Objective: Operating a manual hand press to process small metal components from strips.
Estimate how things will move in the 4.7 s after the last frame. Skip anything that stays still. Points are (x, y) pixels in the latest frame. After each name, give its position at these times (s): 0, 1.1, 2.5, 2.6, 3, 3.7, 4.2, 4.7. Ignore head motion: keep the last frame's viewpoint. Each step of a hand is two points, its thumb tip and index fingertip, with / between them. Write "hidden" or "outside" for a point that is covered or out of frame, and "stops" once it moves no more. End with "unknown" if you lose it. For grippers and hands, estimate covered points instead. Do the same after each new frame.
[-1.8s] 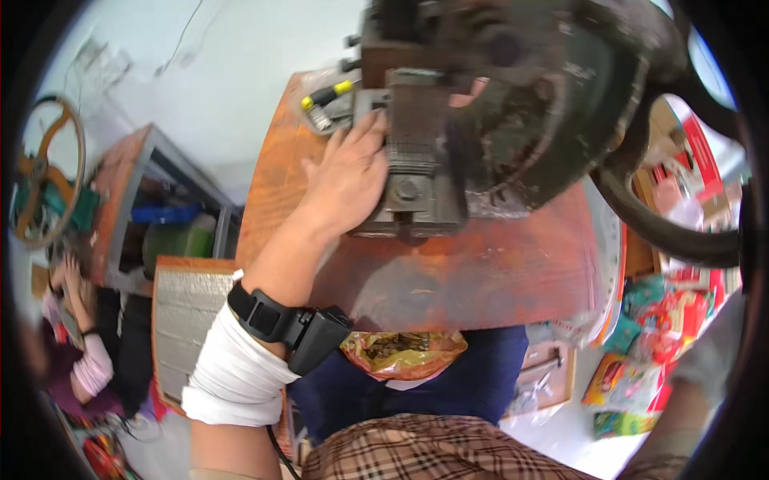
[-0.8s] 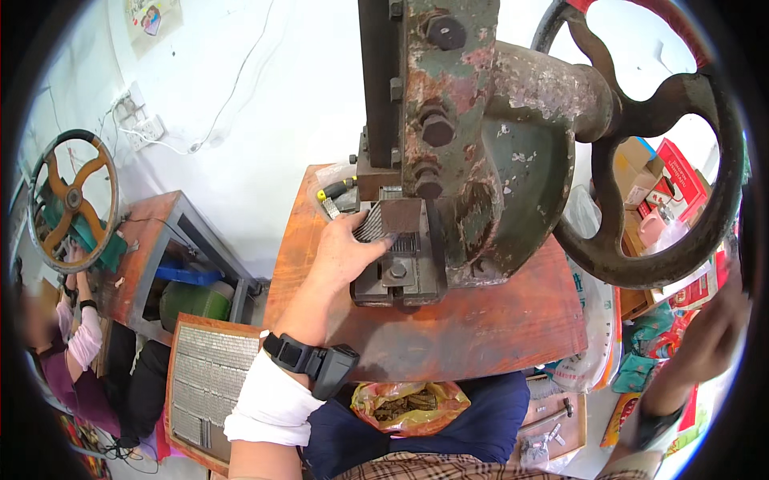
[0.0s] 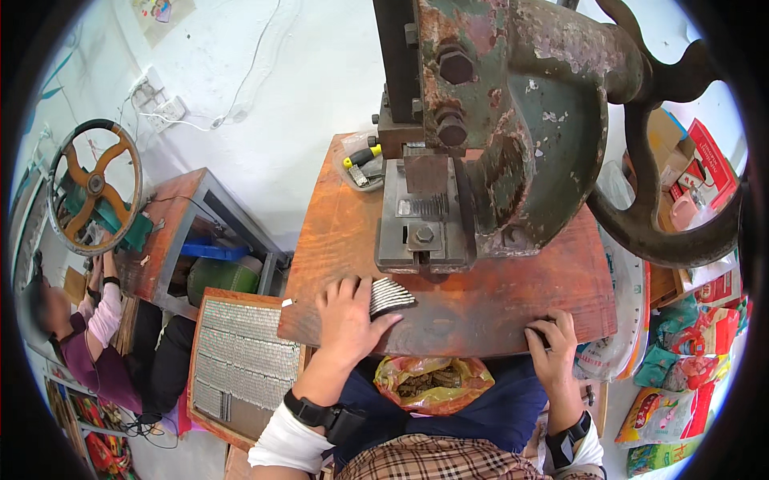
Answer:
yellow and red plastic bag of metal pieces: (433, 383) (433, 383) (419, 384) (420, 383) (417, 381) (407, 381) (401, 382) (408, 380)
left hand: (394, 314)/(369, 283) (420, 379)/(408, 369) (436, 400)/(435, 396) (404, 379)/(403, 373) (243, 416)/(207, 402) (214, 397)/(200, 391) (220, 410)/(208, 395) (216, 406)/(204, 393)
right hand: (531, 333)/(535, 326) (528, 323)/(529, 317) (457, 396)/(451, 390) (447, 397)/(442, 390) (461, 382)/(458, 372) (440, 397)/(439, 388) (431, 398)/(428, 389) (434, 404)/(430, 394)

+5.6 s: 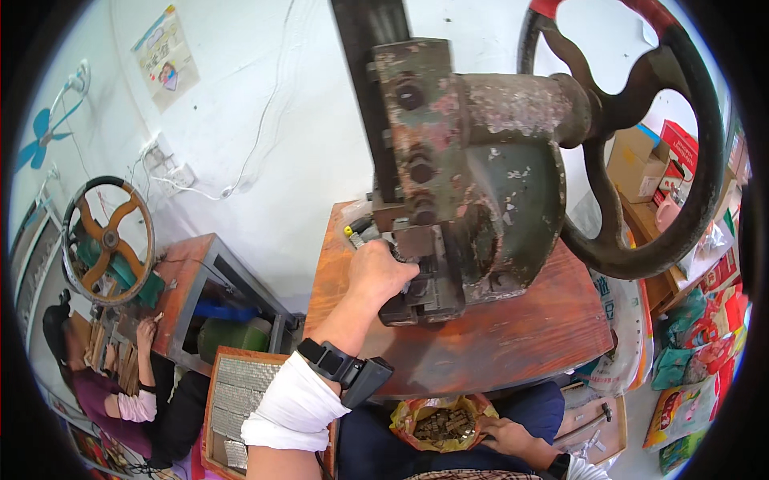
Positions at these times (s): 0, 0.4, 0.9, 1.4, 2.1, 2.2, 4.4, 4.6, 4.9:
bunch of silver metal strips: (398, 253) (414, 268) (422, 267) (423, 262) (428, 264) (425, 265) (423, 266) (414, 268) (398, 249)
left hand: (414, 263)/(394, 259) (396, 261)/(397, 243) (403, 268)/(400, 238) (400, 258)/(398, 235) (408, 268)/(409, 241) (407, 267)/(406, 240) (425, 278)/(423, 242) (435, 273)/(404, 244) (414, 262)/(391, 250)
right hand: (481, 442)/(481, 431) (486, 434)/(485, 423) (428, 284)/(447, 246) (417, 280)/(442, 234) (428, 281)/(443, 240) (427, 281)/(440, 241) unknown

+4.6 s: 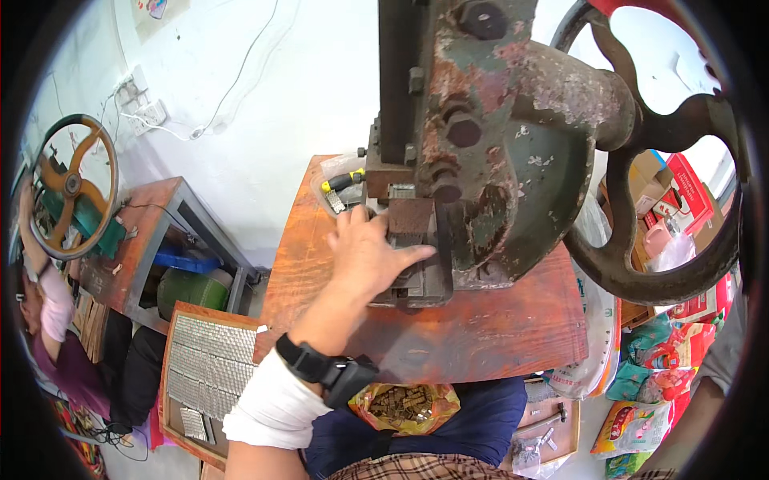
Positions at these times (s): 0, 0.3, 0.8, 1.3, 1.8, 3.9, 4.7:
bunch of silver metal strips: (406, 241) (391, 217) (294, 296) (387, 409) hidden hidden hidden
bunch of silver metal strips: (192, 422) (192, 422) (192, 422) (192, 422) (198, 413) (432, 253) (408, 247)
left hand: (430, 252)/(398, 212) (407, 235)/(383, 215) (271, 283)/(308, 284) (375, 406)/(369, 405) (203, 412)/(191, 406) (372, 226)/(374, 200) (394, 239)/(401, 208)

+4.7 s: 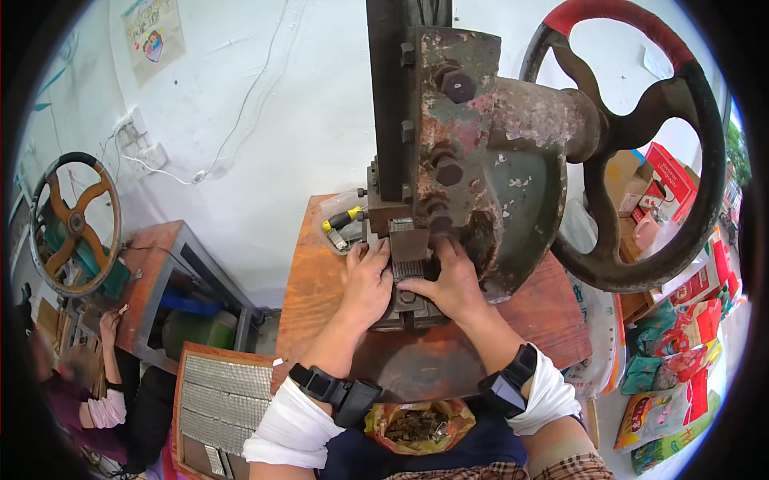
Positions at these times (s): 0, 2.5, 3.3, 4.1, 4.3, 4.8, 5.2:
bunch of silver metal strips: (408, 269) (366, 260) (364, 375) (384, 374) (378, 408) hidden hidden
left hand: (387, 272)/(390, 243) (382, 275)/(357, 256) (386, 381)/(358, 336) (360, 368)/(369, 369) (325, 385)/(365, 392) (299, 433)/(298, 431) (236, 465)/(210, 454)
right hand: (403, 285)/(428, 239) (697, 253)/(696, 237) (386, 410)/(369, 374) (447, 365)/(453, 340) (453, 362)/(456, 341) (454, 364)/(454, 347) (468, 352)/(466, 340)

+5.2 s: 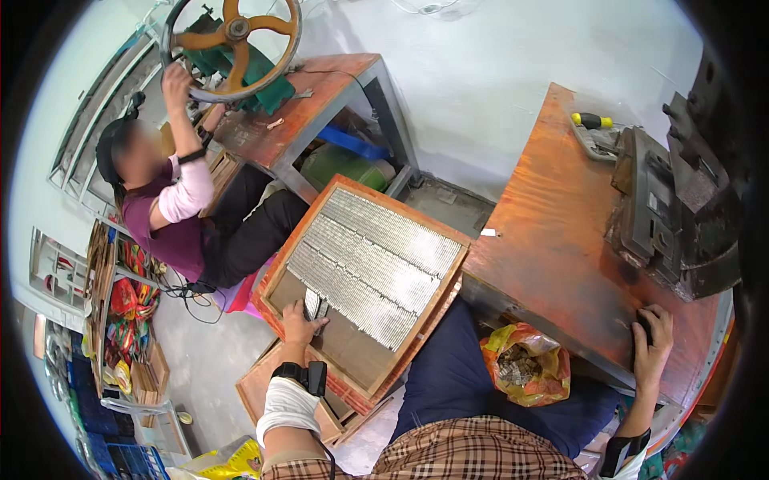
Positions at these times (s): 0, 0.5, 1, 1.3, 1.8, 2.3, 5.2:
bunch of silver metal strips: (314, 305) (303, 300) (309, 311) hidden (706, 237) (692, 218) (679, 178)
left hand: (324, 319)/(302, 298) (312, 316)/(297, 298) (304, 309)/(297, 304) (474, 247)/(462, 213) (653, 195)/(631, 179) (618, 180)/(620, 160) (652, 206)/(640, 174)
right hand: (639, 327)/(645, 314) (641, 325)/(645, 313) (625, 327)/(635, 316) (627, 328)/(637, 316) (620, 329)/(630, 313) (662, 259)/(680, 246) unknown

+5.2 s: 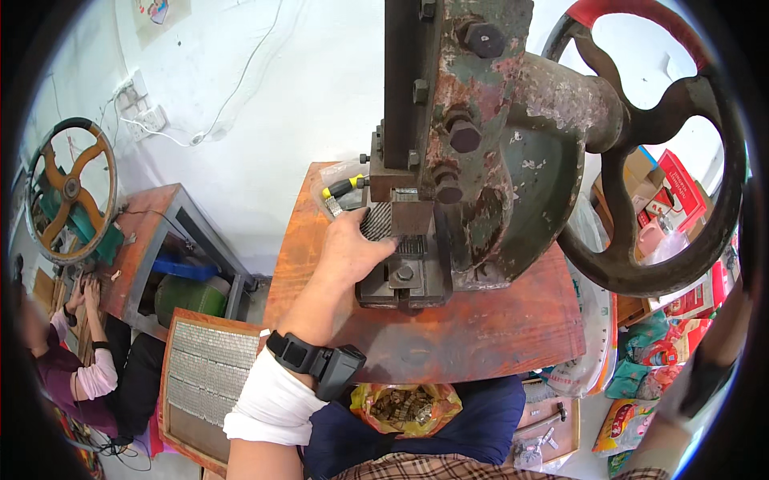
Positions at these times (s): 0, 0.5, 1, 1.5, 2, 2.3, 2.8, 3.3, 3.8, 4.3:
bunch of silver metal strips: (379, 222) (331, 323) (351, 325) (357, 330) (315, 336) (324, 381) hidden hidden hidden hidden
left hand: (400, 242)/(383, 218) (336, 339)/(321, 311) (350, 347)/(326, 312) (354, 351)/(339, 317) (307, 317)/(319, 324) (280, 355)/(327, 358) (301, 401)/(296, 393) (184, 391)/(172, 388) (183, 409)/(172, 403) (183, 413)/(172, 406)

